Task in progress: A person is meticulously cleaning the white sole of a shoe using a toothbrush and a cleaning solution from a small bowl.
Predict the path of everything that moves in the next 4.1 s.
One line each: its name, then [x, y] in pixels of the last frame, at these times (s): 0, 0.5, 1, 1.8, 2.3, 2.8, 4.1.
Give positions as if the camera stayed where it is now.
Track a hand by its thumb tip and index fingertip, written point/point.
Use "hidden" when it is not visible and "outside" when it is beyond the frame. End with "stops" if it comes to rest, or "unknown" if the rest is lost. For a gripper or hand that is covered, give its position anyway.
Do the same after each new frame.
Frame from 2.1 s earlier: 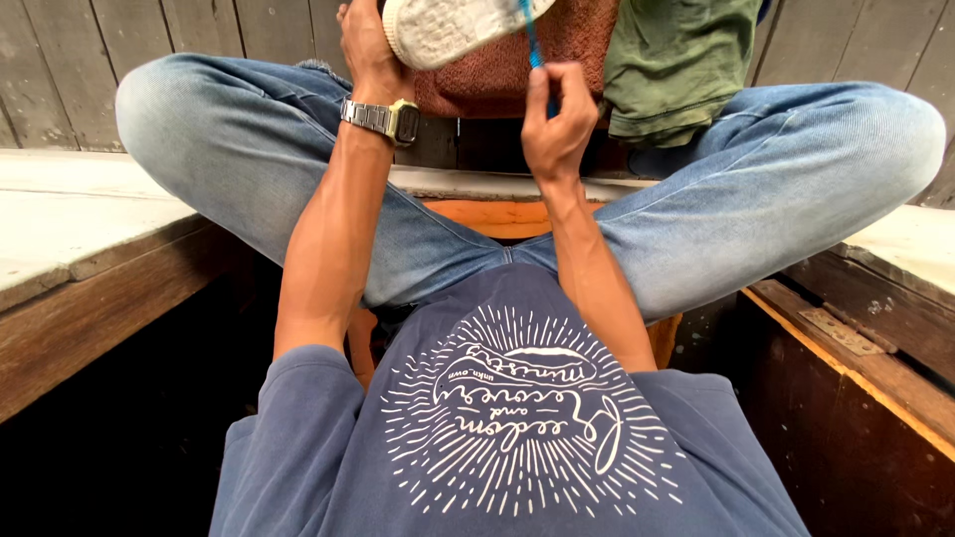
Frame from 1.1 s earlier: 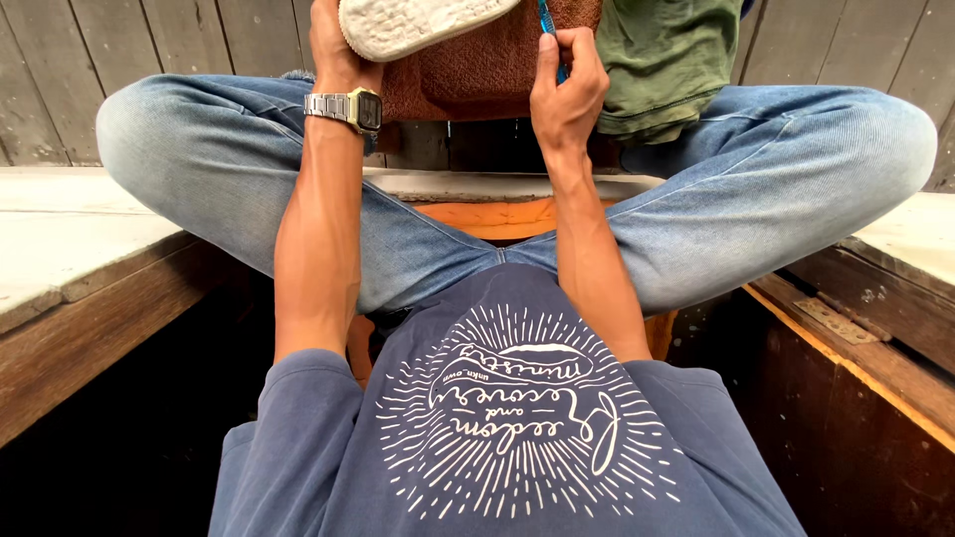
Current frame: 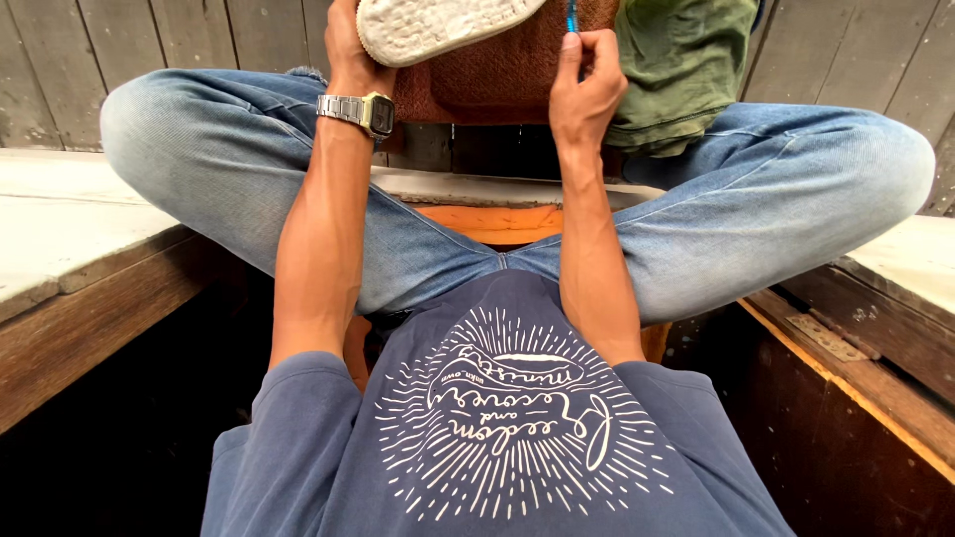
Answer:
shoe with white sole: [448, 18] [444, 20] [457, 14] [475, 4] [477, 3] hidden outside
blue toothbrush: [571, 19] [530, 41] [561, 32] [534, 52] [575, 30] [576, 12] [552, 18]
left hand: [358, 1]/[353, 14] outside/[354, 10] outside/[364, 6] [377, 4]/outside [366, 1]/outside unknown
right hand: [574, 34]/[573, 52] [536, 59]/[538, 73] [564, 52]/[561, 69] [547, 77]/[549, 89] [578, 55]/[579, 71] [584, 38]/[587, 54] [555, 56]/[559, 70]

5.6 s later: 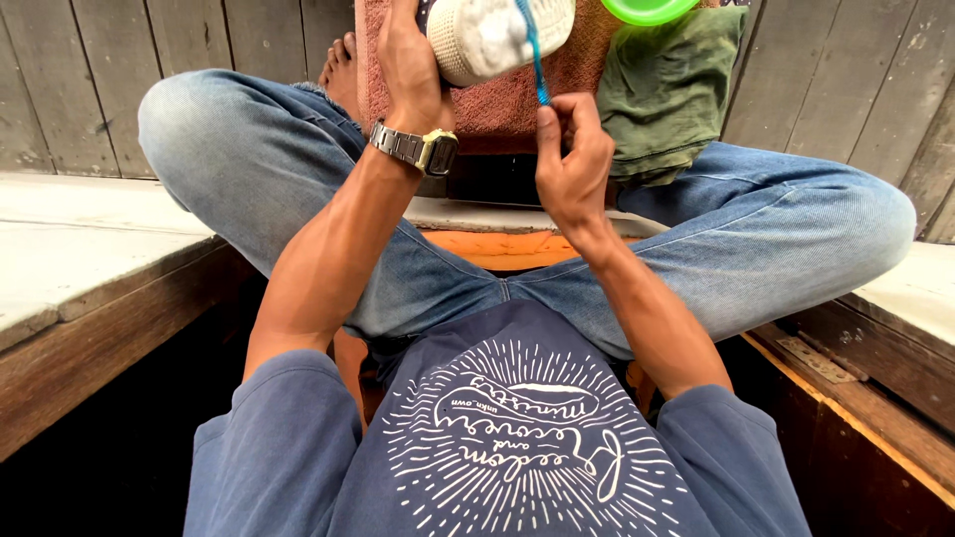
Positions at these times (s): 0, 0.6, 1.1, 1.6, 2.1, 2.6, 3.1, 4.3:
shoe with white sole: [495, 30] [492, 31] [487, 36] [481, 40] [473, 44] [469, 36] [459, 38] [459, 46]
blue toothbrush: [539, 72] [543, 68] [553, 66] [551, 68] [553, 69] [582, 63] [565, 65] [584, 55]
left hand: outside/[433, 2] outside/[429, 1] outside/[398, 9] [374, 10]/[389, 20] [365, 33]/[372, 33] [354, 21]/[363, 22] [351, 12]/[362, 14] [352, 20]/[363, 24]
right hand: [548, 107]/[551, 117] [551, 102]/[553, 114] [557, 96]/[558, 108] [555, 94]/[557, 107] [557, 95]/[558, 108] [579, 85]/[580, 103] [571, 84]/[571, 96] [584, 72]/[584, 88]

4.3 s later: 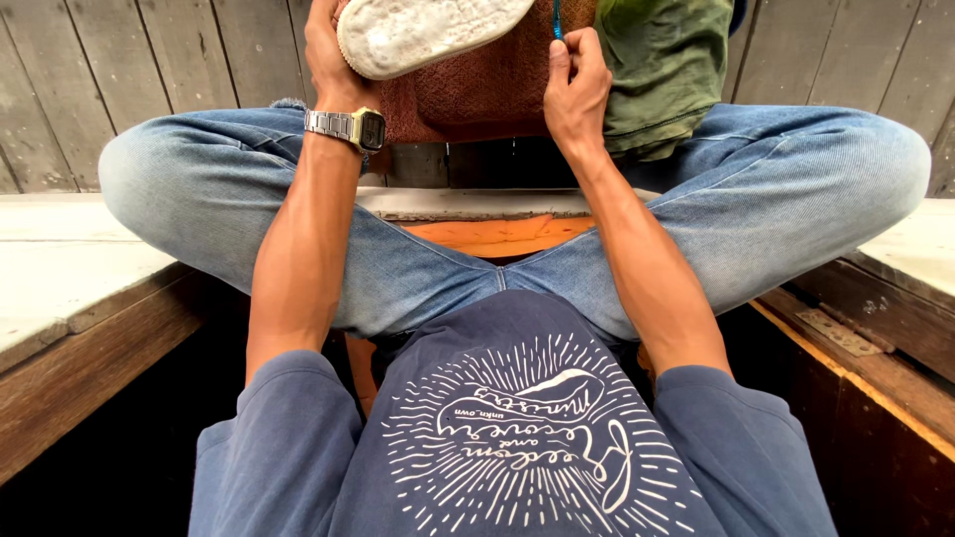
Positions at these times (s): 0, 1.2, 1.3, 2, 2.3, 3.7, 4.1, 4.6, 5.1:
blue toothbrush: [557, 22] [554, 25] [538, 29] [554, 25] [555, 26] [541, 25] [552, 25] [544, 24] [537, 28]

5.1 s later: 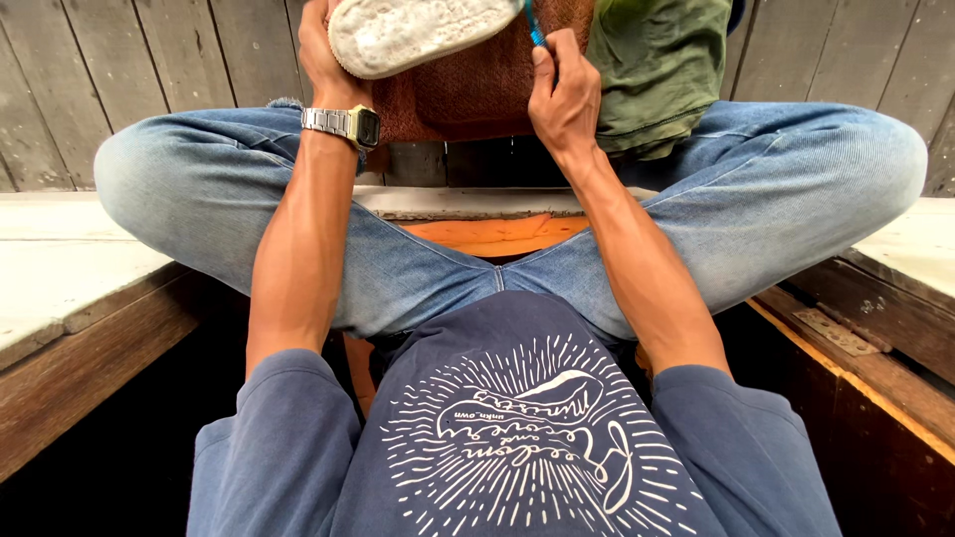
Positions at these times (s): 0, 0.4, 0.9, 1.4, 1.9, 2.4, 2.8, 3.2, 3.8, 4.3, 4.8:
blue toothbrush: [534, 28] [547, 22] [534, 29] [549, 24] [555, 23] [538, 27] [550, 25] [536, 31] [536, 28] [540, 30] [547, 29]

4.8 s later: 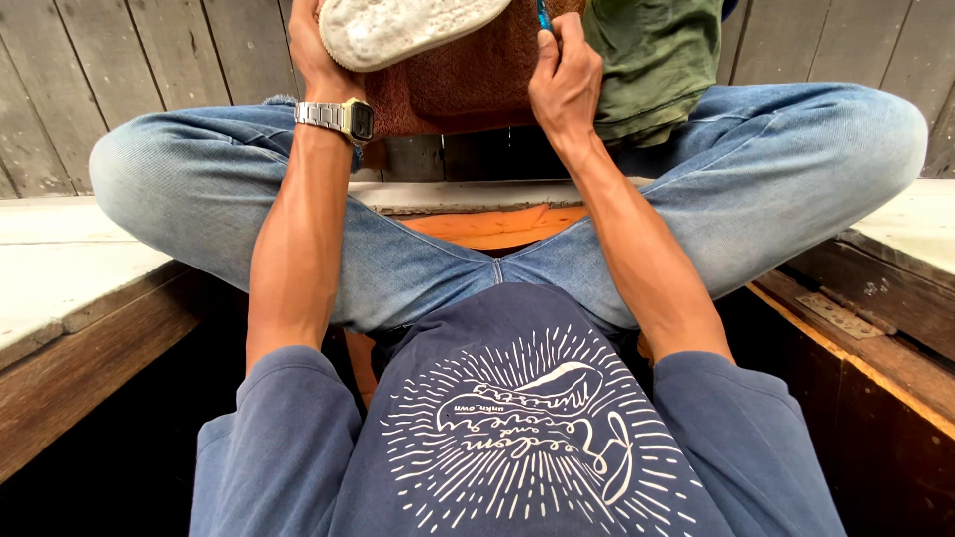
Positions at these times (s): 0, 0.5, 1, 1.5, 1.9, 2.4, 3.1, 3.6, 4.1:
blue toothbrush: [543, 16] [552, 14] [529, 22] [555, 10] [535, 14] [551, 10] [524, 29] [539, 20] [547, 6]
right hand: [547, 32]/[553, 48] [551, 29]/[551, 44] [540, 36]/[547, 51] [558, 23]/[563, 39] [540, 25]/[551, 37] [550, 22]/[558, 39] [533, 50]/[539, 66] [544, 31]/[550, 44] [547, 27]/[552, 41]

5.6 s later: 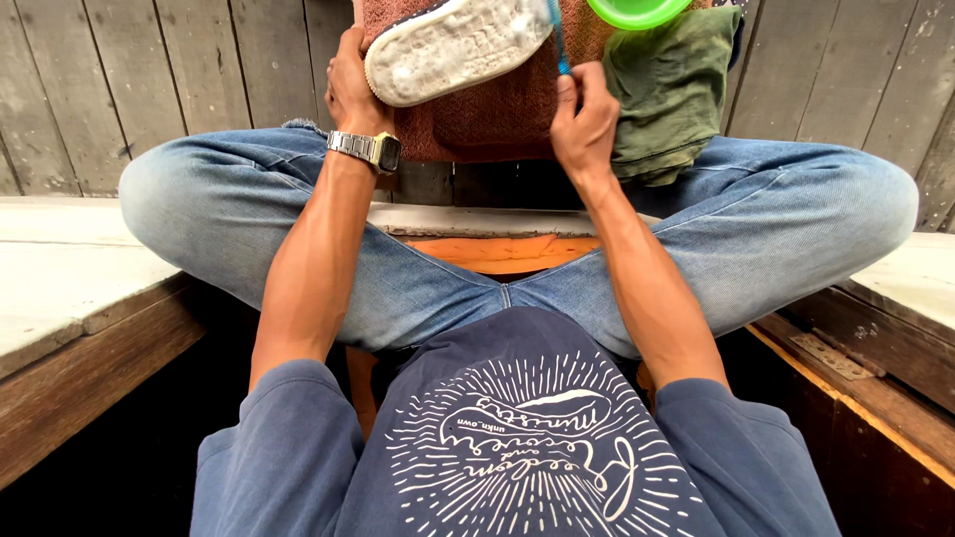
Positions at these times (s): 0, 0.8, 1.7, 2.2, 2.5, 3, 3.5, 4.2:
blue toothbrush: [560, 45] [539, 49] [548, 62] [559, 60] [558, 60] [528, 67] [562, 53] [560, 57]
left hand: [356, 29]/[380, 58] [363, 31]/[375, 67] [363, 22]/[389, 59] [358, 17]/[395, 51] [358, 17]/[397, 55] [360, 21]/[395, 50] [360, 22]/[377, 60] [355, 17]/[346, 53]
right hand: [564, 75]/[567, 88] [549, 74]/[553, 84] [556, 89]/[562, 102] [561, 90]/[566, 104] [558, 90]/[560, 103] [547, 94]/[550, 103] [563, 82]/[566, 94] [565, 79]/[568, 92]

